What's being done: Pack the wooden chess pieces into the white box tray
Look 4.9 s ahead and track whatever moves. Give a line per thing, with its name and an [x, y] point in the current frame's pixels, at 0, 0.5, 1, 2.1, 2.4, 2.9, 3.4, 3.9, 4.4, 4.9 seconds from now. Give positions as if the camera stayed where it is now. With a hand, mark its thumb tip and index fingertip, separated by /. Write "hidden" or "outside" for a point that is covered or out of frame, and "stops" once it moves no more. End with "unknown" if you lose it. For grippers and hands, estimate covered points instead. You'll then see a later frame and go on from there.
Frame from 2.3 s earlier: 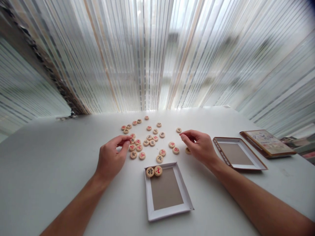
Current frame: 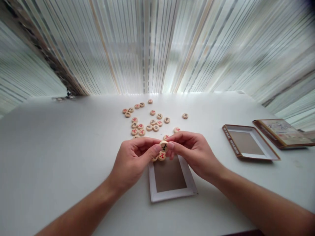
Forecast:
round wooden chess piece with black 士 character: [164, 146] [168, 151] [167, 145] [169, 147] [167, 145] [167, 143] [166, 145] [166, 143] [168, 149] [170, 150]
left hand: [164, 147]/[166, 145] [167, 155]/[169, 147] [171, 152]/[169, 139] [166, 155]/[170, 143] [162, 151]/[166, 144] [161, 151]/[165, 141] [167, 152]/[168, 140] [167, 148]/[166, 145] [167, 154]/[170, 143] [167, 156]/[170, 145]
right hand: [165, 149]/[165, 146] [164, 150]/[167, 150] [167, 154]/[161, 139] [165, 154]/[164, 145] [166, 160]/[167, 143] [166, 153]/[166, 140] [165, 148]/[160, 140] [167, 146]/[161, 144] [164, 153]/[167, 153] [167, 148]/[167, 154]

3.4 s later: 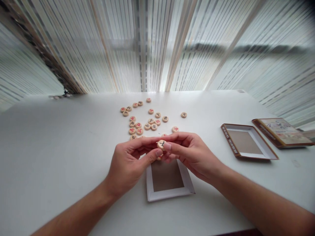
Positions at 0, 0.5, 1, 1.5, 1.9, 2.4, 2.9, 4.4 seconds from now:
round wooden chess piece with black 士 character: [161, 145] [160, 143] [163, 148] [165, 150] [166, 152] [163, 148] [161, 144] [171, 157]
left hand: [163, 151]/[165, 139] [164, 148]/[163, 144] [164, 154]/[167, 142] [164, 155]/[167, 144] [164, 157]/[170, 147] [163, 154]/[167, 143] [161, 146]/[162, 141] [148, 137]/[149, 137]
right hand: [161, 148]/[157, 139] [163, 145]/[157, 143] [161, 153]/[164, 152] [163, 147]/[164, 154] [161, 160]/[166, 155] [162, 156]/[159, 151] [161, 154]/[158, 145] [174, 160]/[167, 161]

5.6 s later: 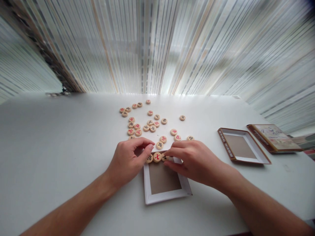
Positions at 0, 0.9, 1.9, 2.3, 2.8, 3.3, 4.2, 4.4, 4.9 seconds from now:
left hand: [152, 146]/[155, 148] [152, 145]/[155, 148] [152, 145]/[155, 147] [138, 130]/[139, 132] [114, 116]/[117, 117] [115, 117]/[118, 118] [132, 107]/[129, 101] [134, 107]/[131, 101] [169, 126]/[161, 125]
right hand: [168, 161]/[165, 159] [164, 160]/[162, 161] [168, 146]/[166, 149] [177, 127]/[177, 133] [192, 113]/[187, 116] [187, 119]/[185, 118] [174, 126]/[170, 128] [176, 126]/[172, 128] [167, 134]/[163, 138]

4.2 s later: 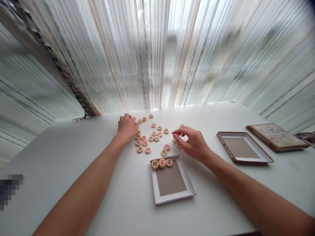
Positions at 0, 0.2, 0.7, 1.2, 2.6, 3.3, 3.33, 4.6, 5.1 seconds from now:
left hand: [139, 121]/[136, 117] [141, 121]/[138, 116] [168, 135]/[163, 135] [169, 146]/[169, 141] [175, 153]/[171, 141] [171, 153]/[175, 146] [171, 153]/[175, 146] [169, 155]/[173, 146] [169, 155]/[175, 148]
right hand: [175, 134]/[172, 136] [176, 134]/[173, 136] [168, 141]/[166, 145] [166, 147]/[169, 150] [165, 153]/[167, 147] [163, 152]/[167, 153] [164, 151]/[167, 153] [169, 150]/[164, 150] [167, 156]/[170, 155]

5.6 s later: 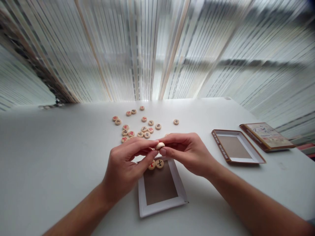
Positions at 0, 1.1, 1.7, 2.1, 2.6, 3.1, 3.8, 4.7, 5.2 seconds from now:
left hand: [157, 153]/[160, 144] [160, 147]/[159, 145] [163, 156]/[161, 142] [162, 156]/[166, 149] [162, 156]/[162, 146] [160, 151]/[161, 140] [160, 148]/[160, 141] [157, 145]/[156, 139] [160, 149]/[155, 141]
right hand: [159, 156]/[154, 144] [157, 148]/[153, 149] [161, 142]/[160, 156] [155, 157]/[163, 158] [158, 159]/[162, 156] [159, 152]/[154, 143] [157, 158]/[157, 144] [158, 150]/[155, 142] [158, 154]/[153, 144]

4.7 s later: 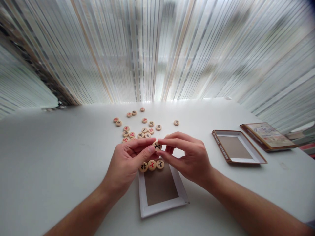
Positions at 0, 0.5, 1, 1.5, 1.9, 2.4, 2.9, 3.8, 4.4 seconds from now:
round wooden chess piece with black 士 character: [157, 146] [159, 147] [163, 161] [161, 163] stops
left hand: [158, 146]/[157, 140] [160, 151]/[156, 142] [145, 137]/[147, 140] [145, 138]/[148, 141] [145, 138]/[148, 140] [144, 138]/[147, 141] [144, 138]/[147, 140] [111, 124]/[111, 139] [121, 128]/[121, 141]
right hand: [159, 151]/[155, 144] [158, 155]/[153, 145] [163, 165]/[162, 165] [163, 167]/[159, 165] [163, 168]/[161, 167] [163, 165]/[162, 167] [163, 165]/[162, 167] [178, 126]/[178, 134] [179, 123]/[178, 129]

